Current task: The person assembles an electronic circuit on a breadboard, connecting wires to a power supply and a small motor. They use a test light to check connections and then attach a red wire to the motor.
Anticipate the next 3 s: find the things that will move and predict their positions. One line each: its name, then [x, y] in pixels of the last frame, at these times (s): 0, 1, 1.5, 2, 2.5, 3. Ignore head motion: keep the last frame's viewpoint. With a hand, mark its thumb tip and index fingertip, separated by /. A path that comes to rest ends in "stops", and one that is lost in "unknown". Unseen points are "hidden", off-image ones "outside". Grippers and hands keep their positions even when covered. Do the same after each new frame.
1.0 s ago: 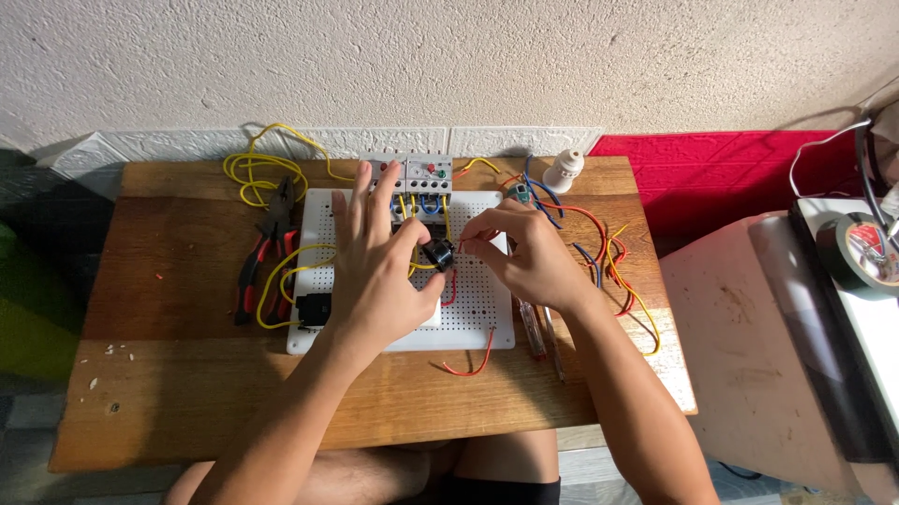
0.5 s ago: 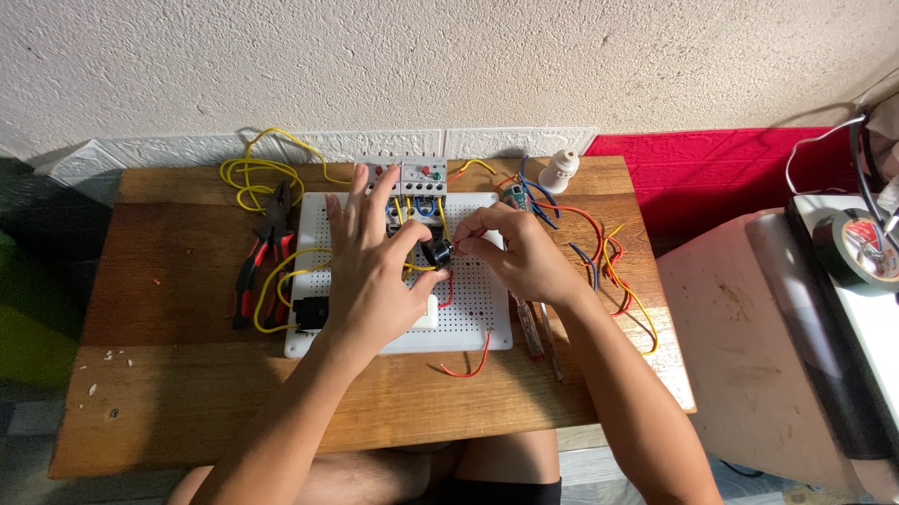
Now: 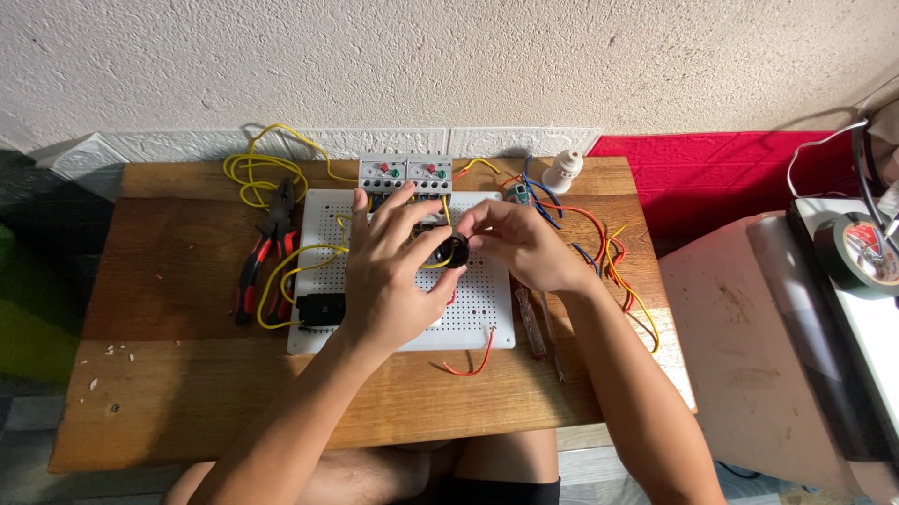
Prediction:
short red wire: [466, 236] [463, 236] [460, 233] [455, 233] [439, 248] [439, 251]
left hand: [460, 263]/[449, 238] [465, 265]/[445, 238] [442, 255]/[433, 245] [429, 249]/[424, 255] [424, 248]/[416, 255] [425, 254]/[415, 261]
right hand: [467, 241]/[455, 236] [467, 236]/[459, 238] [459, 236]/[465, 229] [456, 271]/[451, 215] [436, 268]/[429, 235] [434, 262]/[426, 235]

